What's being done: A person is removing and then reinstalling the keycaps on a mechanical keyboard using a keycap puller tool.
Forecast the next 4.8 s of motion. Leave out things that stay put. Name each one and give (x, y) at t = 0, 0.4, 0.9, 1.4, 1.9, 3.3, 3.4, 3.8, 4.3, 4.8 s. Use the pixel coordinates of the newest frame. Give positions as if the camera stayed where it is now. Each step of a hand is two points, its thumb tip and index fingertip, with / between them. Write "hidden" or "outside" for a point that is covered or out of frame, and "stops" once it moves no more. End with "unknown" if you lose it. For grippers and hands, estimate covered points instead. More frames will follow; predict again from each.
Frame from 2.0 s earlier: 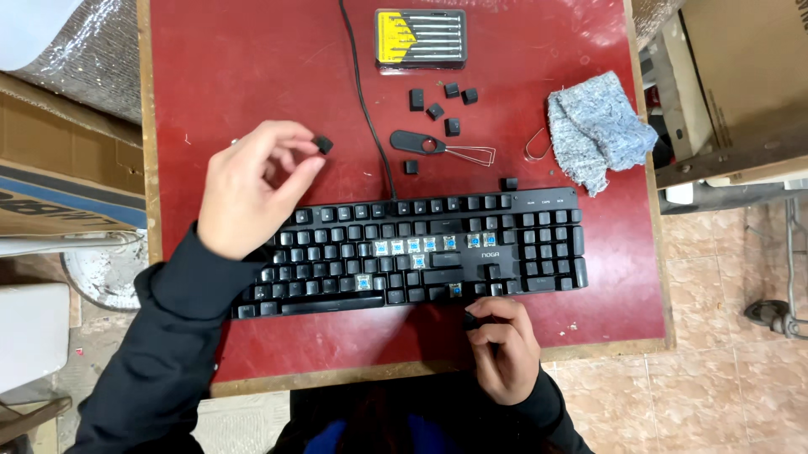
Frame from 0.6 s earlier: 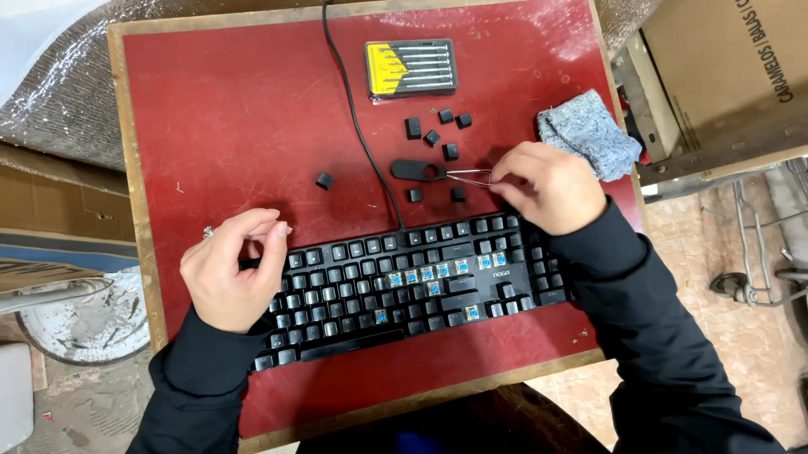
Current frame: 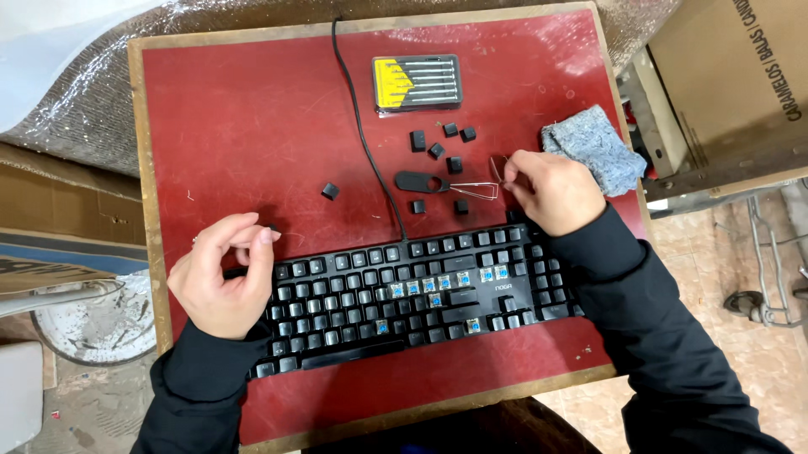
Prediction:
small black keycap: (436, 150) (436, 150) (437, 151) (466, 167) (499, 264) (464, 261) stops
left hand: (258, 222)/(256, 214) (275, 250)/(271, 244) (298, 264)/(298, 265) (284, 262)/(278, 252) (333, 267)/(328, 256) (437, 259)/(433, 265) (434, 254)/(432, 263) (429, 253)/(438, 257) (431, 260)/(434, 271) (460, 256)/(447, 281)
right hand: (511, 187)/(513, 177) (488, 170)/(490, 162) (443, 153)/(431, 142) (468, 175)/(463, 159) (498, 269)/(492, 255) (464, 260)/(467, 248) stops

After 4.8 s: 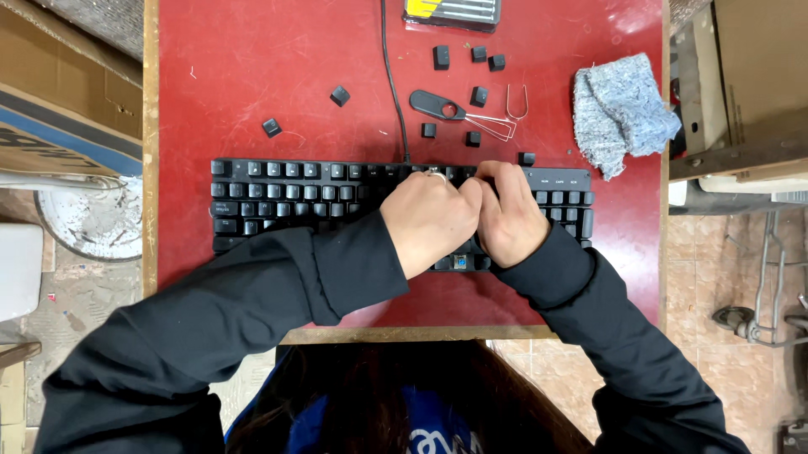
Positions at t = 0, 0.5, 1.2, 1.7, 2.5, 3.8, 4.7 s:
small black keycap: (462, 198) (460, 199) (460, 198) (482, 210) (445, 222) (426, 228) (426, 231)
left hand: (463, 187)/(445, 209) (425, 184)/(432, 181) (429, 190)/(431, 188) (252, 105)/(203, 79) (94, 116)/(38, 97) (139, 122)/(95, 105) (92, 105)/(55, 93)
right hand: (468, 195)/(474, 188) (462, 198)/(469, 186) (461, 198)/(467, 185) (492, 212)/(490, 194) (444, 227)/(447, 214) (428, 225)/(427, 223) (473, 257)/(471, 259)

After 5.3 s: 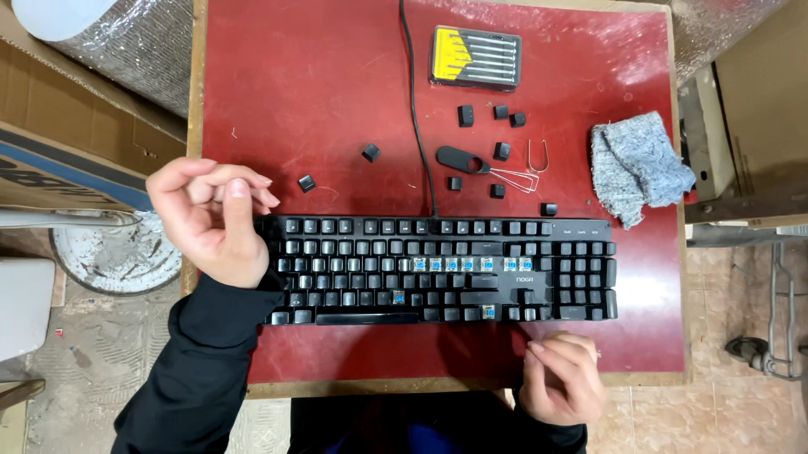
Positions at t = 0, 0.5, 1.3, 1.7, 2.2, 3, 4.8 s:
wide black keycap: (466, 115) (466, 115) (469, 120) (470, 125) (437, 154) hidden (420, 172)
left hand: (232, 179)/(209, 174) (448, 182)/(447, 176) (464, 126)/(467, 110) (452, 113)/(477, 112) (427, 156)/(440, 147) (429, 144)/(439, 134) (152, 169)/(139, 176)

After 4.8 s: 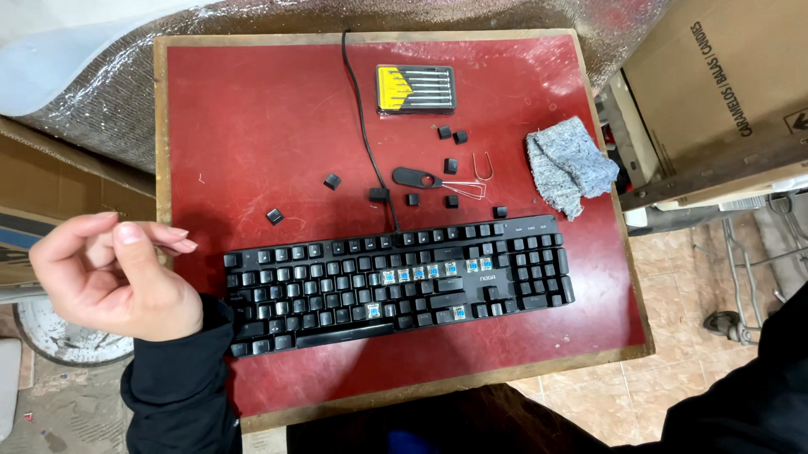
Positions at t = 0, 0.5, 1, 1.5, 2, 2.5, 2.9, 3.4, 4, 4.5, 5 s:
small black keycap: (500, 212) (500, 212) (500, 212) (498, 214) (496, 216) (489, 208) (384, 308) (371, 319) (373, 319) (370, 319) (333, 316)
left hand: (120, 218)/(108, 226) (122, 218)/(111, 223) (122, 224)/(114, 230) (294, 268)/(291, 269) (253, 279)/(247, 275) (240, 276)/(236, 276) (219, 282)/(215, 283) (272, 292)/(280, 302) (369, 333)/(366, 322) (359, 331)/(354, 319) (279, 358)/(278, 348)

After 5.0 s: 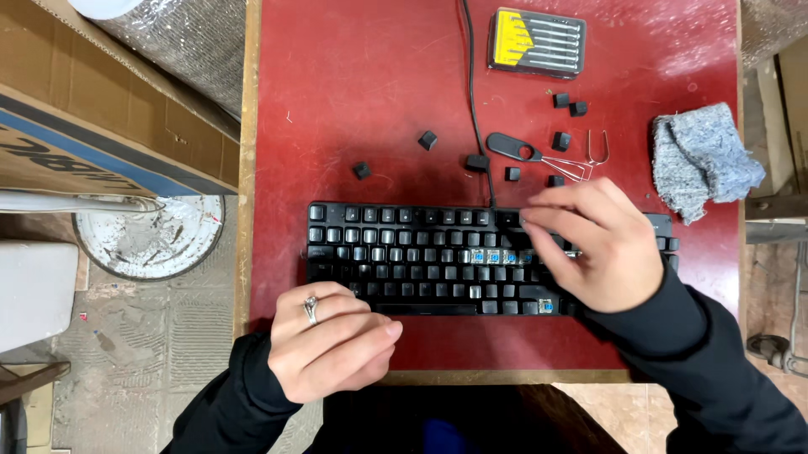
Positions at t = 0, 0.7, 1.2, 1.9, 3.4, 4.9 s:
small black keycap: (428, 139) (426, 134) (491, 260) (483, 258) (455, 257) (455, 257)
small black keycap: (361, 169) (361, 169) (361, 169) (361, 169) (358, 174) (521, 275)
left hand: (392, 333)/(396, 323) (386, 340)/(386, 330) (411, 336)/(422, 324) (477, 302)/(481, 256) (467, 413)/(460, 384) (494, 316)/(487, 296)
right hand: (527, 222)/(524, 213) (432, 138)/(424, 126) (488, 266)/(485, 255) (494, 283)/(483, 267) (358, 178)/(376, 164) (501, 264)/(508, 253)

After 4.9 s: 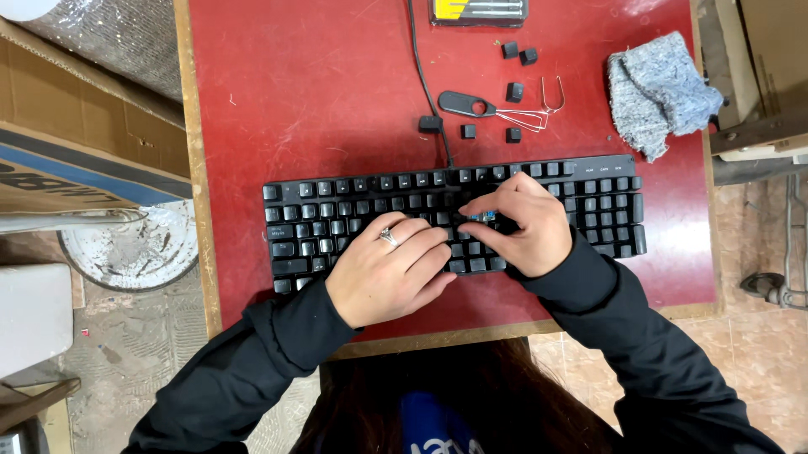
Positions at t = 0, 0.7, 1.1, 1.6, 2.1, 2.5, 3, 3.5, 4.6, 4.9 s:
small black keycap: (509, 49) (509, 49) (509, 49) (509, 49) (509, 49) (509, 49) (509, 49) (505, 48) (535, 237) (523, 265)
left hand: (454, 270)/(446, 251) (455, 275)/(450, 247) (456, 272)/(447, 251) (459, 269)/(445, 250) (328, 232)/(310, 228) (346, 248)/(332, 253) (312, 235)/(295, 235) (311, 234)/(296, 235) (401, 256)/(395, 239) (490, 315)/(494, 294)
right hand: (461, 220)/(466, 207) (466, 247)/(463, 222) (465, 246)/(463, 220) (471, 249)/(467, 221) (534, 235)/(525, 219) (573, 202)/(563, 197) (559, 125)/(550, 114) (518, 61)/(502, 55) (533, 242)/(526, 227) (524, 266)/(522, 253)

